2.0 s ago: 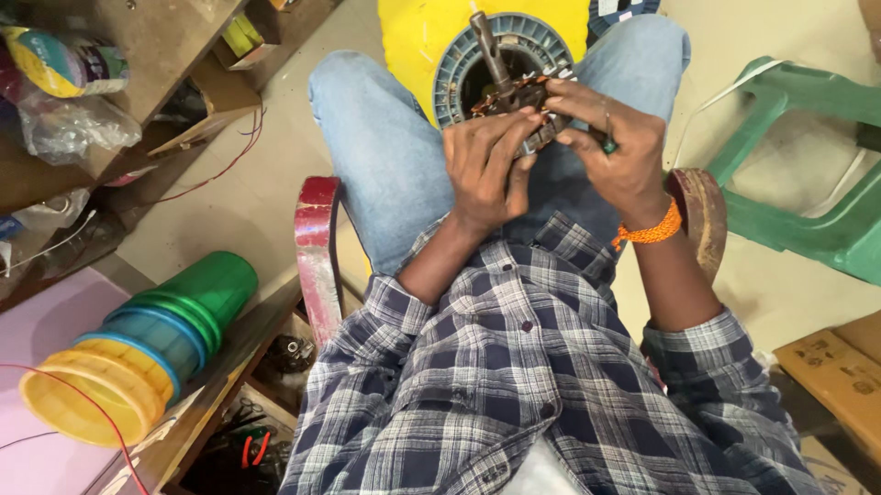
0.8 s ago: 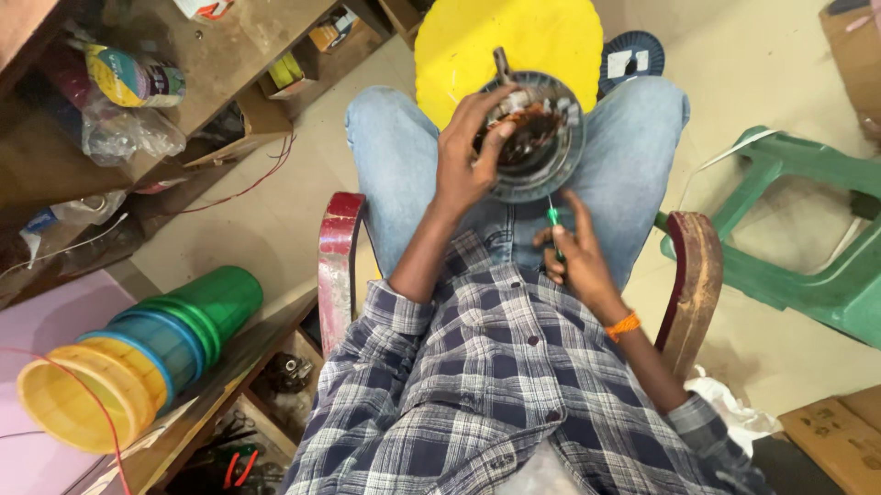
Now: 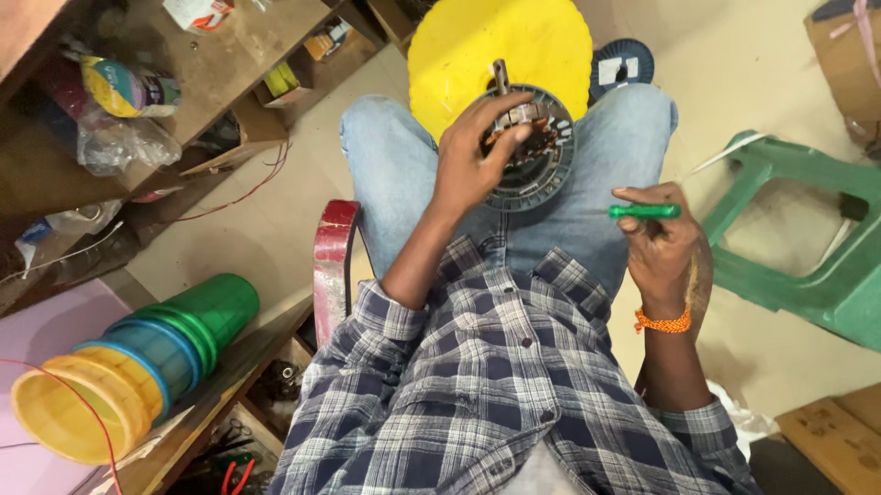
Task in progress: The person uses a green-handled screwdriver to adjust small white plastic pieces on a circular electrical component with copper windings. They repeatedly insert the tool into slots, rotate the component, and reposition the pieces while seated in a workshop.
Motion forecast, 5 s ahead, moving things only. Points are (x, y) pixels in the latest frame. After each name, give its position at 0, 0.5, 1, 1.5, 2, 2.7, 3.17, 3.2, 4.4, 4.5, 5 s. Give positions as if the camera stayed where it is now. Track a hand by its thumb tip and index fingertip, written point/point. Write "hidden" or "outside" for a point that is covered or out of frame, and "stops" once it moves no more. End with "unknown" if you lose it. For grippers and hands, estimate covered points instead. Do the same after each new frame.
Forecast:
green-handled screwdriver: (626, 210) (609, 90) (589, 76) (560, 100) (592, 94) (622, 181) (623, 184) (624, 184) (572, 160) (567, 142) (607, 119)
copper-wound stator with metal shaft: (518, 127) (516, 122) (516, 118) (516, 122) (518, 122) (532, 174) (533, 173) (534, 174) (523, 169) (522, 168) (522, 156)
left hand: (527, 131)/(520, 92) (516, 135)/(510, 95) (530, 140)/(520, 91) (529, 134)/(524, 94) (528, 131)/(523, 96) (543, 201)/(511, 133) (546, 203)/(520, 132) (546, 204)/(519, 132) (541, 193)/(538, 154) (540, 189)/(533, 151) (532, 180)/(517, 150)
right hand: (628, 210)/(630, 192) (593, 97)/(617, 54) (564, 84)/(595, 41) (537, 112)/(557, 91) (572, 112)/(583, 83) (600, 187)/(615, 162) (601, 189)/(617, 166) (598, 189)/(614, 166) (549, 165)/(552, 154) (547, 156)/(551, 143) (568, 133)/(577, 118)

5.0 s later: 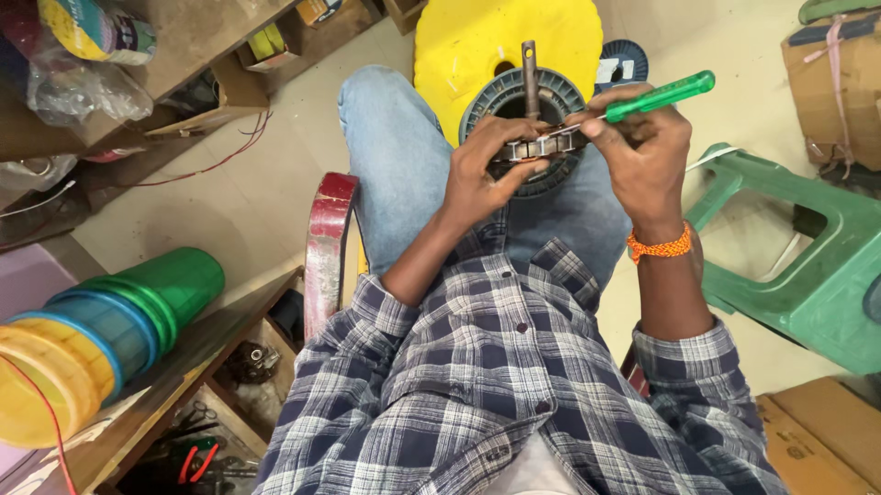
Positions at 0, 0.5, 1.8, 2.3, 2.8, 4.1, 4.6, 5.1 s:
green-handled screwdriver: (628, 109) (676, 96) (594, 92) (655, 88) (666, 96) (609, 115) (650, 87) (696, 97)
copper-wound stator with metal shaft: (537, 140) (537, 113) (528, 116) (534, 108) (526, 119) (530, 115) (529, 116) (533, 133)
left hand: (544, 166)/(533, 133) (535, 132)/(523, 88) (539, 128)/(535, 85) (547, 125)/(534, 74) (526, 123)/(524, 86) (541, 134)/(540, 86) (538, 135)/(537, 77) (536, 157)/(564, 143)
right hand: (587, 120)/(597, 106) (639, 95)/(649, 80) (569, 107)/(573, 98) (615, 92)/(628, 80) (633, 96)/(639, 84) (572, 119)/(589, 105) (610, 98)/(622, 77) (657, 105)/(675, 82)

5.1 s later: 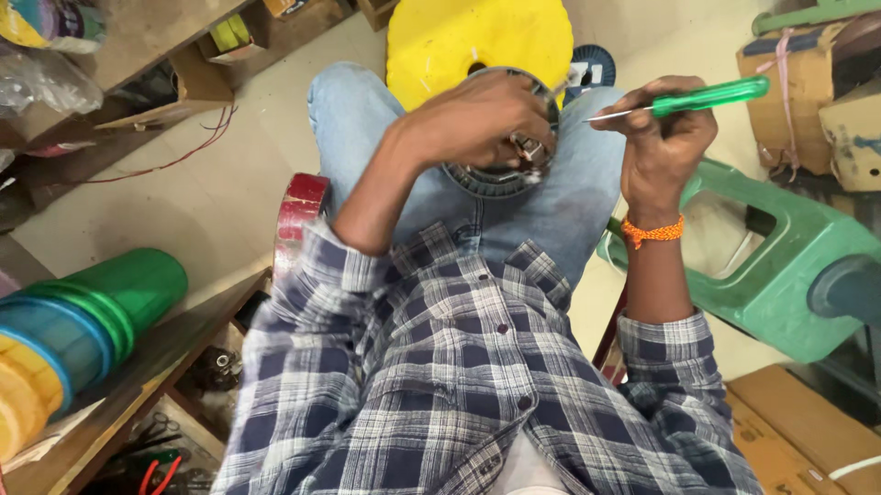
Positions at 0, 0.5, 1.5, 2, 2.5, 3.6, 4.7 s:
green-handled screwdriver: (672, 103) (706, 140) (601, 147) (606, 83) (597, 176) (624, 233) (599, 69)
copper-wound stator with metal shaft: (512, 135) (517, 130) (519, 126) (519, 126) (510, 124) (500, 126) (493, 84)
left hand: (516, 159)/(543, 146) (493, 123)/(503, 84) (573, 210)/(585, 198) (572, 216)/(575, 199) (513, 180)/(531, 115) (487, 153)/(518, 91) (498, 93)/(508, 53)
right hand: (634, 110)/(651, 88) (683, 136)/(680, 131) (584, 148)/(567, 142) (581, 89)/(587, 90) (582, 179)/(581, 170) (625, 216)/(613, 212) (577, 77)/(630, 22)

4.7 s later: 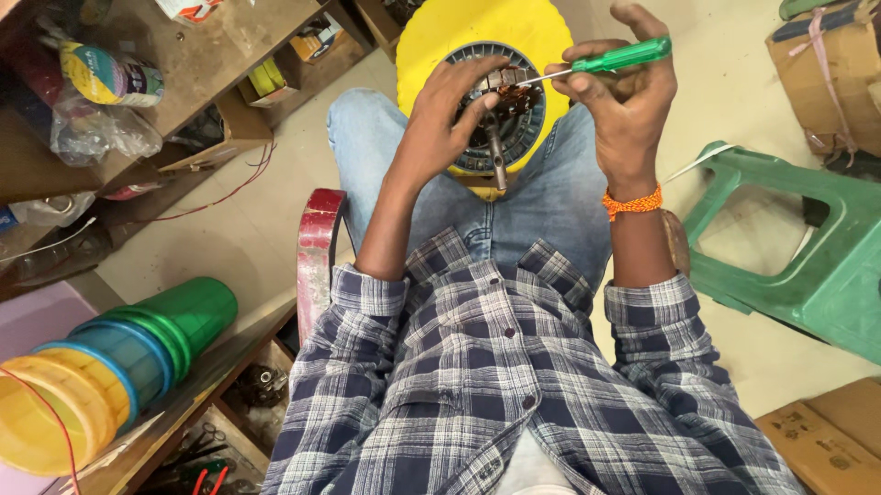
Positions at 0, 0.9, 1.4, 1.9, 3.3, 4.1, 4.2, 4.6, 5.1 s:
green-handled screwdriver: (592, 63) (562, 81) (584, 125) (605, 227) (529, 199) (547, 190) stops
copper-wound stator with metal shaft: (490, 91) (490, 89) (499, 114) (502, 134) (489, 135) (502, 131) (503, 132) (503, 126) (506, 123)
left hand: (493, 99)/(500, 59) (509, 98)/(510, 55) (513, 135)/(504, 66) (522, 171)/(505, 128) (511, 171)/(496, 118) (534, 166)/(506, 109) (532, 167)/(502, 108) (527, 162)/(515, 117) (527, 162)/(519, 116)
right hand: (569, 74)/(619, 14) (542, 86)/(564, 60) (581, 136)/(587, 112) (608, 219)/(620, 207) (508, 183)/(513, 166) (530, 176)/(526, 168) (532, 173)/(531, 161) (529, 171)/(527, 165) (534, 172)/(532, 169)

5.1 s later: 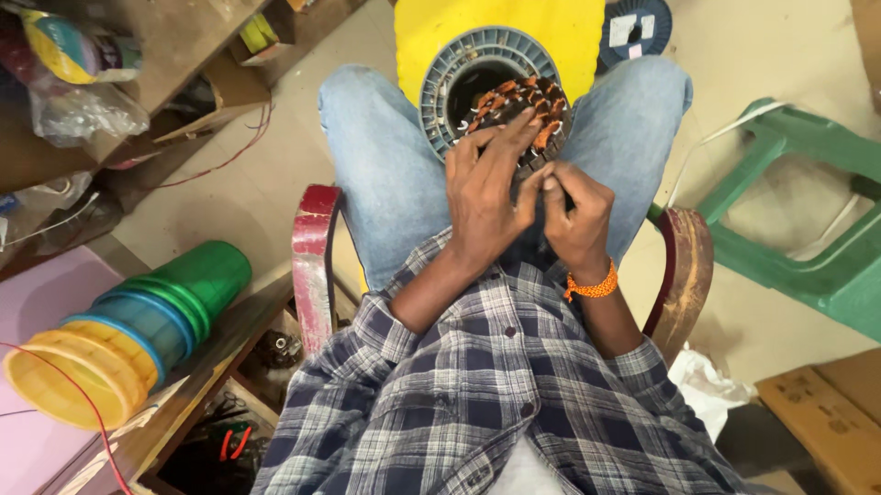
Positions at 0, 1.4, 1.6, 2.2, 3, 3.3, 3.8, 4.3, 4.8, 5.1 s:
green-handled screwdriver: (563, 195) (559, 205) (560, 205) (562, 208) (562, 209) (563, 210) (562, 195) (529, 192) (505, 182) (513, 185)
copper-wound stator with metal shaft: (519, 124) (520, 137) (523, 135) (519, 134) (519, 133) (520, 134) (516, 132) (470, 107) (470, 106) (478, 117)
left hand: (541, 168)/(534, 121) (541, 181)/(533, 138) (541, 178)/(538, 136) (542, 182)/(541, 139) (539, 180)/(542, 136) (541, 178)/(543, 136) (537, 173)/(522, 120) (463, 133)/(425, 60) (453, 133)/(445, 95) (466, 148)/(457, 119)
right hand: (549, 173)/(547, 169) (542, 184)/(542, 175) (546, 185)/(545, 177) (540, 188)/(541, 179) (539, 191)/(540, 181) (540, 192)/(541, 179) (545, 181)/(542, 167) (526, 191)/(520, 164) (488, 179)/(499, 154) (497, 185)/(506, 159)

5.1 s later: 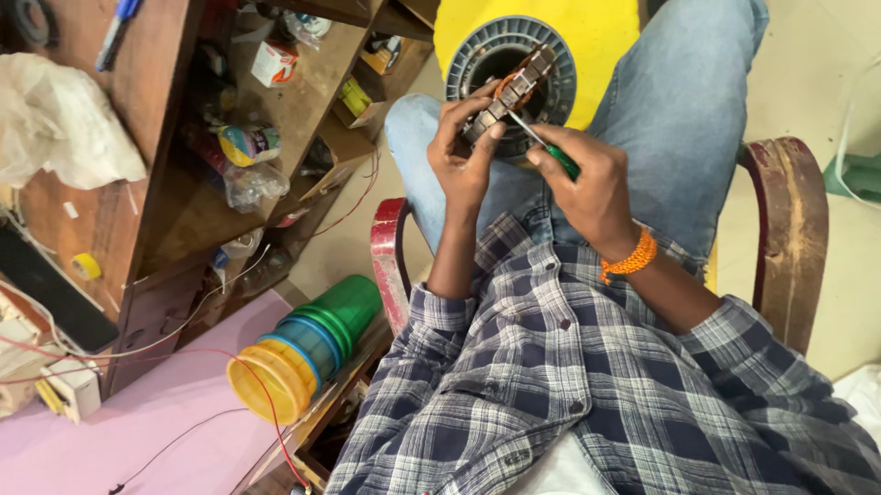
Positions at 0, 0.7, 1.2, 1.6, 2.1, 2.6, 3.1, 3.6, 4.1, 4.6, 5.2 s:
green-handled screwdriver: (551, 148) (579, 169) (603, 159) (603, 152) (589, 152) (592, 148) (602, 146) (605, 148) (607, 148) (614, 139) (618, 139)
copper-wound stator with metal shaft: (507, 95) (533, 99) (546, 91) (529, 94) (530, 103) (551, 106) (547, 106) (539, 107) (547, 103) (545, 107) (552, 109)
left hand: (502, 127)/(486, 103) (556, 145)/(529, 81) (568, 135)/(556, 93) (541, 151)/(534, 98) (541, 140)/(584, 75) (549, 114)/(593, 81) (546, 123)/(595, 68) (553, 116)/(601, 66) (555, 113)/(595, 74) (556, 116)/(597, 66) (567, 110)/(603, 68)
right hand: (533, 152)/(537, 124) (560, 151)/(562, 134) (580, 141)/(589, 127) (577, 141)/(584, 123) (564, 145)/(572, 125) (574, 135)/(588, 138) (584, 134)/(586, 136) (577, 129)/(586, 121) (577, 137)/(589, 120) (595, 129)/(594, 121) (595, 127)/(597, 124)

